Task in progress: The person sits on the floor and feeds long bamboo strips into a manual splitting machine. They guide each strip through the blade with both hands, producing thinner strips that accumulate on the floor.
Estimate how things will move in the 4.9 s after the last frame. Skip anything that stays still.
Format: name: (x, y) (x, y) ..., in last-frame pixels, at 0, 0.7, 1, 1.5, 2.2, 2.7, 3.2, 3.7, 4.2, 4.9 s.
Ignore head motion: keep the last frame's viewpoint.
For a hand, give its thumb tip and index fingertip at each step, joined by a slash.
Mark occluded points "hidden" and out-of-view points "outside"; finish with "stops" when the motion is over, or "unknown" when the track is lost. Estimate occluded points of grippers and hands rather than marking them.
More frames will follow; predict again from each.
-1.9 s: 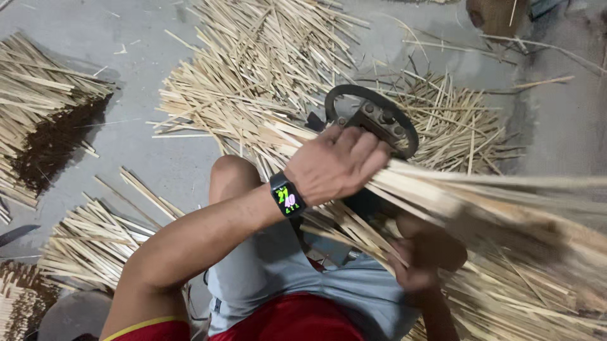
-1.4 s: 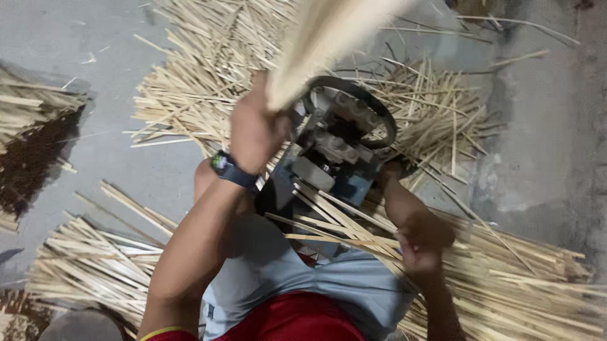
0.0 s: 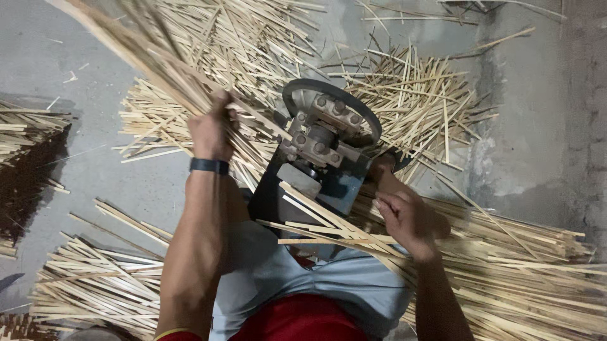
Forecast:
bundle of long bamboo strips: (166, 76) (350, 95) (175, 60) (204, 74) (171, 77) (208, 75) (148, 87) (192, 77) (211, 79) (201, 75)
pale bamboo strip: hidden (368, 200) (405, 201) (319, 159) hidden hidden hidden hidden hidden hidden
pale bamboo strip: hidden hidden hidden hidden (400, 205) (274, 130) hidden hidden hidden hidden
pale bamboo strip: hidden hidden hidden hidden hidden hidden (407, 219) (404, 205) (392, 199) (383, 190)
left hand: (222, 91)/(227, 94) (323, 177)/(327, 161) (230, 92)/(228, 98) (257, 108)/(252, 112) (221, 97)/(232, 111) (254, 107)/(258, 116) (197, 95)/(208, 105) (241, 106)/(241, 110) (261, 115)/(253, 113) (247, 112)/(246, 115)
right hand: (377, 203)/(380, 195) (388, 203)/(388, 200) (417, 205)/(417, 204) (375, 197)/(373, 194) (415, 210)/(413, 207) (376, 213)/(386, 203) (413, 222)/(411, 221) (389, 202)/(399, 198) (380, 198)/(383, 187) (366, 188)/(369, 181)

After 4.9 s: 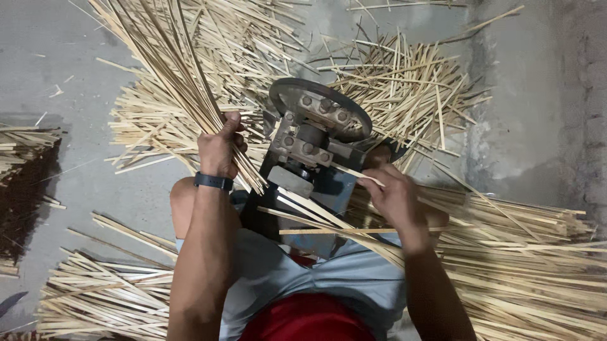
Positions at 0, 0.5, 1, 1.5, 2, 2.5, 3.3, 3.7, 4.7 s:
bundle of long bamboo strips: (185, 81) (224, 89) (250, 122) (166, 91) (185, 85) (126, 87) (199, 81) (182, 82) (196, 70)
pale bamboo strip: (379, 184) (518, 139) hidden hidden hidden hidden hidden hidden hidden
orange-tan bamboo strip: (360, 231) (360, 231) (360, 231) (404, 199) (313, 156) hidden hidden hidden hidden
tan bamboo strip: hidden hidden hidden hidden hidden (368, 230) (343, 167) (205, 98) hidden
left hand: (236, 115)/(236, 118) (265, 131)/(264, 123) (274, 169)/(275, 161) (222, 116)/(217, 114) (240, 118)/(235, 118) (182, 95)/(192, 96) (247, 115)/(243, 122) (230, 105)/(239, 111) (234, 81)/(237, 88)
right hand: (362, 182)/(365, 176) (506, 153)/(499, 168) (369, 198)/(369, 190) (427, 215)/(431, 209) (384, 186)/(388, 186) (365, 230)/(366, 226) (391, 192)/(395, 184) (368, 235)/(369, 234) (412, 205)/(422, 206)

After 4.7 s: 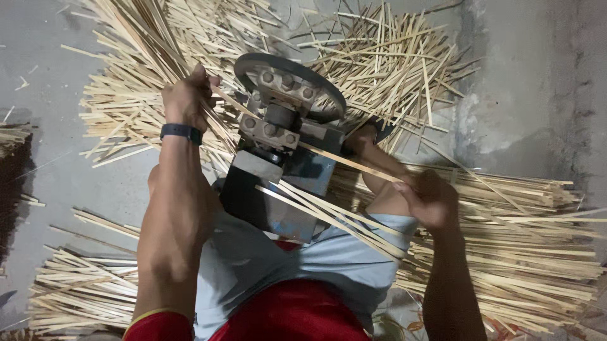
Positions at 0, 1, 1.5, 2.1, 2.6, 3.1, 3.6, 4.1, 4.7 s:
bundle of long bamboo strips: (156, 52) (117, 59) (108, 74) (57, 72) (126, 72) (131, 79) (135, 78) (141, 71) (149, 59)
tan bamboo strip: (318, 151) (141, 68) (197, 117) hidden hidden hidden hidden hidden hidden
tan bamboo strip: hidden hidden hidden (394, 174) (350, 162) hidden hidden hidden hidden
pale bamboo strip: hidden hidden hidden hidden hidden (375, 205) (390, 180) (275, 130) (212, 120)
left hand: (200, 62)/(205, 70) (177, 80)/(187, 84) (181, 102)/(170, 101) (137, 93)/(146, 100) (198, 104)/(196, 110) (196, 103)/(198, 110) (201, 106)/(197, 107) (201, 97)/(204, 99) (206, 103)/(207, 100)
right hand: (396, 185)/(406, 185) (347, 176)/(350, 165) (306, 174)/(304, 154) (441, 192)/(440, 193) (386, 176)/(391, 180) (373, 209)/(373, 205) (413, 190)/(412, 187) (366, 170)/(366, 163) (331, 164)/(334, 143)

